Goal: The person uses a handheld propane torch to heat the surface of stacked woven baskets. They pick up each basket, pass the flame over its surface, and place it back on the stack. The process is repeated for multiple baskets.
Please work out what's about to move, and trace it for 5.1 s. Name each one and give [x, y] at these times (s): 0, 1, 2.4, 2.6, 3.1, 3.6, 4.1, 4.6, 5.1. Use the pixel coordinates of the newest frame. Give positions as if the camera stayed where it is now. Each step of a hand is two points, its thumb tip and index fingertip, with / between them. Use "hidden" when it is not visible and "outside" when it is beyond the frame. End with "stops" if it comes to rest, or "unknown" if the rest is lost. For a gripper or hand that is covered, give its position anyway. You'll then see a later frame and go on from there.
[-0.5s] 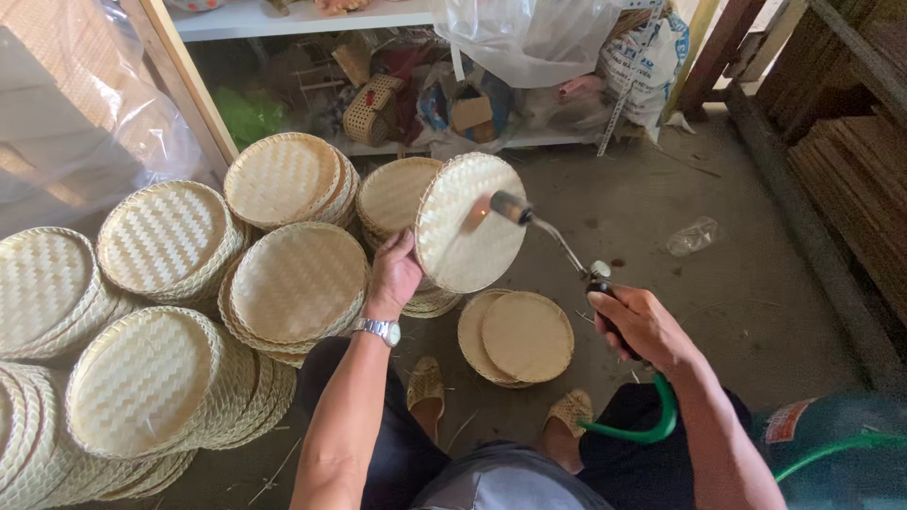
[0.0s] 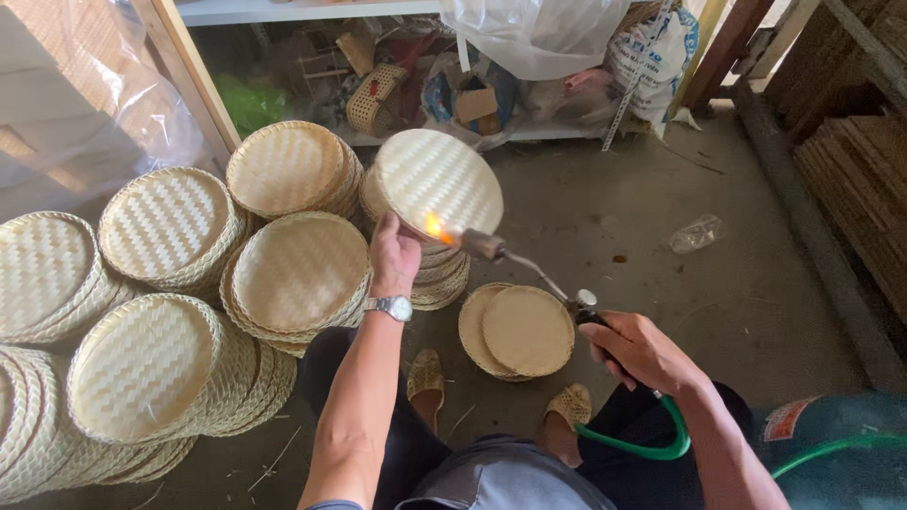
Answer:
propane torch with green hose: [564, 297] [563, 291] [660, 247] [666, 243] [657, 244] [663, 239] [661, 244] [579, 278] [591, 262]
round woven bamboo basket: [438, 186] [450, 202] [412, 187] stops
round woven bamboo basket: [527, 330] [527, 330] [527, 330] [527, 330] [533, 328] [538, 328] [515, 185] [424, 140] [430, 157]
left hand: [390, 213]/[396, 201] [382, 216]/[390, 205] [498, 308]/[494, 283] [505, 344]/[490, 329] [497, 341]/[489, 347] [503, 351]/[501, 354] [469, 243]/[464, 241] [397, 211]/[390, 216] [393, 220]/[387, 220]
right hand: [588, 323]/[604, 354] [590, 312]/[605, 342] [658, 271]/[652, 288] [662, 268]/[653, 286] [651, 263]/[644, 283] [659, 261]/[651, 284] [666, 278]/[654, 295] [593, 314]/[596, 345] [602, 291]/[608, 324]

